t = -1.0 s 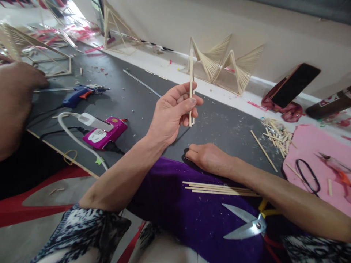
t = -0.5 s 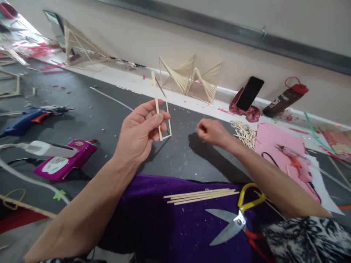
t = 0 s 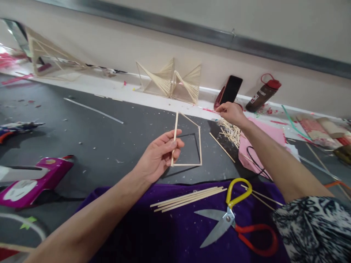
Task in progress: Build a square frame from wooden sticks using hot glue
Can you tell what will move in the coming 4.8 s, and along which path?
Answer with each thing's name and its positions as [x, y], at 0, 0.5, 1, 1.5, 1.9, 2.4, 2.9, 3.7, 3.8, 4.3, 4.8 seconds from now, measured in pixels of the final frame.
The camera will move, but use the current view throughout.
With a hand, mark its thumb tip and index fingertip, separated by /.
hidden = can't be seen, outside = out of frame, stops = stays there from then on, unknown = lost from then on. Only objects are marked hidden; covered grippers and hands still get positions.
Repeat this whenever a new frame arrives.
square wooden stick frame: [187, 142] [184, 145] [184, 151] [186, 153] stops
single wooden stick: [222, 147] [222, 147] [222, 147] [222, 147] [222, 147] [222, 147] [222, 147] [225, 130] [219, 120] [220, 151] [218, 146]
left hand: [178, 143]/[179, 133] [169, 147]/[169, 140] [167, 150]/[168, 144] [167, 153]/[166, 150] [167, 152]/[166, 149] [226, 142]/[221, 141] [224, 121]/[223, 125] [225, 118]/[227, 123] [216, 104]/[219, 111] [236, 144]/[234, 155] [235, 143]/[234, 146]
right hand: [221, 114]/[217, 112] [223, 107]/[220, 109] [220, 122]/[212, 116] [205, 138]/[202, 138] [220, 122]/[216, 123] [222, 121]/[217, 123] [233, 136]/[230, 133] [228, 138]/[227, 141] [231, 138]/[230, 143] [236, 130]/[226, 130] [246, 112]/[236, 121]

